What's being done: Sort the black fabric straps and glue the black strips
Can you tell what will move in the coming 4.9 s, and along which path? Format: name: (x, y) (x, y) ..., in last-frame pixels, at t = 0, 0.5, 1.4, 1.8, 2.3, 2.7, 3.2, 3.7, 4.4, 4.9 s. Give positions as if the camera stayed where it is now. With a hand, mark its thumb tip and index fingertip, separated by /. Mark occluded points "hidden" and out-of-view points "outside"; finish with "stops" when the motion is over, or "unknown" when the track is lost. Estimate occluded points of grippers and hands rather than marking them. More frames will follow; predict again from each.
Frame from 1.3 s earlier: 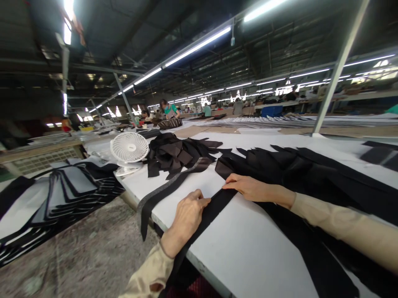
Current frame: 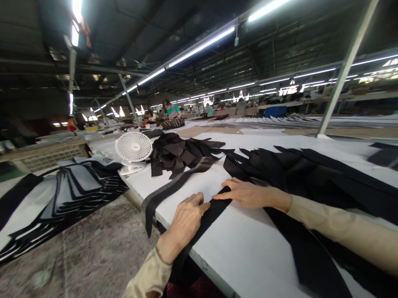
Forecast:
black fabric strip: (215, 210) (217, 204) (216, 203) (215, 205) (216, 197) (215, 201) (215, 197) (212, 205) (214, 189) (214, 188)
left hand: (202, 205)/(211, 208) (212, 192)/(215, 193) (209, 195)/(213, 198) (198, 210)/(206, 213) (205, 197)/(208, 203) (200, 205)/(203, 202) (201, 205)/(206, 208) (194, 212)/(199, 211) (191, 204)/(197, 210) (187, 221)/(193, 224)
right hand: (237, 193)/(214, 199) (234, 191)/(216, 189) (226, 193)/(212, 191) (226, 197)/(209, 197) (222, 185)/(213, 186) (223, 193)/(211, 192) (218, 191)/(210, 191) (218, 199)/(203, 199) (209, 207)/(197, 208) (218, 206)/(195, 212)

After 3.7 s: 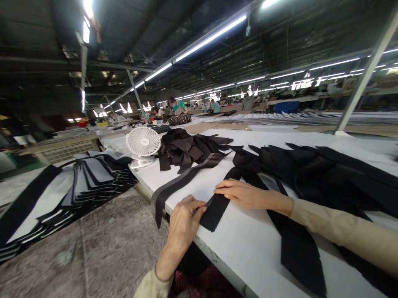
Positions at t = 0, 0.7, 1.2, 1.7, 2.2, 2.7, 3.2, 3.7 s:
black fabric strip: (221, 200) (223, 185) (223, 183) (223, 184) (223, 183) (260, 184) hidden hidden
black fabric strip with gray edge: (178, 182) (178, 182) (178, 182) (178, 182) (178, 182) (179, 181) (191, 184) (202, 184)
left hand: (203, 206)/(207, 206) (200, 199)/(206, 204) (196, 214)/(202, 218) (197, 215)/(199, 217) (214, 241)/(209, 215) (200, 177)/(199, 170) (197, 177)/(201, 181) (220, 192)/(210, 189)
right hand: (227, 194)/(212, 194) (218, 203)/(206, 203) (227, 202)/(204, 206) (232, 202)/(204, 213) (224, 207)/(204, 202) (255, 179)/(255, 185) (232, 177)/(231, 182) unknown

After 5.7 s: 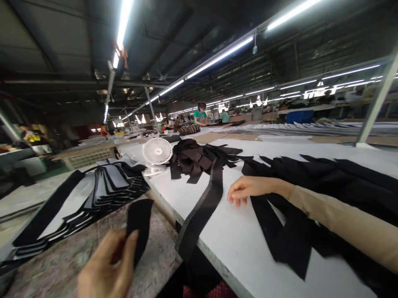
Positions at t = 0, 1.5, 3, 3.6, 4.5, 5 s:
black fabric strip: (139, 228) (225, 238) (240, 218) (226, 224) (223, 222) (231, 216)
left hand: (136, 233)/(133, 237) (228, 211)/(227, 203) (234, 205)/(241, 212) (222, 212)/(231, 213) (224, 208)/(230, 205) (225, 207)/(230, 211)
right hand: (233, 197)/(232, 202) (237, 210)/(227, 199) (258, 193)/(247, 197) (261, 202)/(242, 202) (257, 200)/(236, 198) (256, 194)/(236, 193)

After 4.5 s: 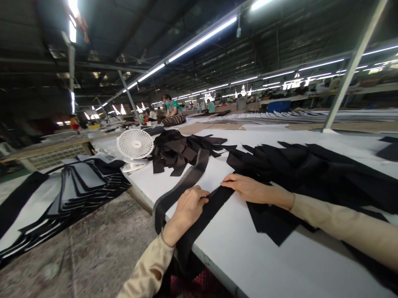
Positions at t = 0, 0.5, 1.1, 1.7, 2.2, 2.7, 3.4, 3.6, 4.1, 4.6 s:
black fabric strip: (206, 212) (214, 205) (214, 210) (219, 201) (213, 206) (220, 197) (217, 202) (216, 205) stops
left hand: (207, 198)/(213, 195) (208, 198)/(213, 201) (202, 204)/(211, 206) (212, 191)/(215, 191) (199, 207)/(207, 207) (205, 201)/(210, 197) (203, 203)/(209, 205) (205, 206)/(205, 203) (197, 214)/(201, 215) (192, 216)/(192, 217)
right hand: (238, 188)/(219, 187) (238, 182)/(219, 182) (237, 190)/(214, 193) (233, 187)/(214, 186) (233, 192)/(211, 198) (233, 187)/(217, 186) (226, 192)/(208, 193) (224, 197)/(206, 199) (223, 199)/(205, 205) (219, 205)/(200, 212)

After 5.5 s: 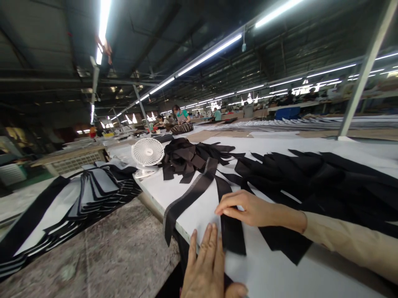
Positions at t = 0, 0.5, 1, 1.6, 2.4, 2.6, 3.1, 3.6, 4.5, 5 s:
black fabric strip: (226, 199) (256, 178) (258, 191) (261, 215) (261, 215) (261, 215) (261, 215) (261, 215) hidden hidden
black fabric strip with gray edge: (190, 194) (191, 195) (169, 232) (185, 218) (192, 227) (191, 226) (191, 225) (195, 217) (206, 217) (221, 207)
left hand: (243, 290)/(231, 238) (196, 205)/(198, 201) (146, 256)/(148, 249) (140, 211)/(140, 206) (221, 207)/(226, 204) (221, 206)/(230, 205) (221, 206)/(230, 210) (221, 200)/(228, 203) (204, 207)/(214, 207) (215, 201)/(224, 202)
right hand: (224, 212)/(212, 216) (264, 206)/(257, 201) unknown

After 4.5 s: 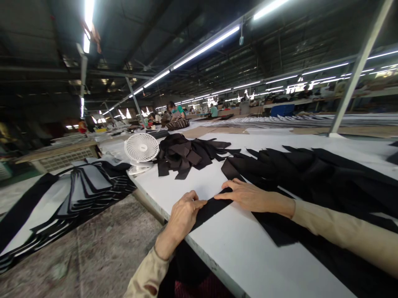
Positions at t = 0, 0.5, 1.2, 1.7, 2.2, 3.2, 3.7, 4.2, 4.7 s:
black fabric strip with gray edge: (202, 213) (217, 203) (203, 203) (201, 196) (213, 192) (211, 213) (212, 211) (212, 213) (213, 209)
left hand: (200, 203)/(210, 203) (211, 197)/(220, 197) (190, 203)/(200, 202) (186, 196)/(195, 196) (202, 192)/(207, 194) (197, 211)/(207, 211) (204, 204)/(208, 200) (197, 213)/(206, 216) (201, 208)/(207, 206)
right hand: (239, 193)/(218, 195) (236, 191)/(222, 191) (236, 193)/(220, 187) (233, 192)/(221, 186) (237, 175)/(230, 176) (234, 195)/(215, 197) (229, 195)/(215, 193) (234, 196)/(213, 199) (228, 196)/(213, 194)

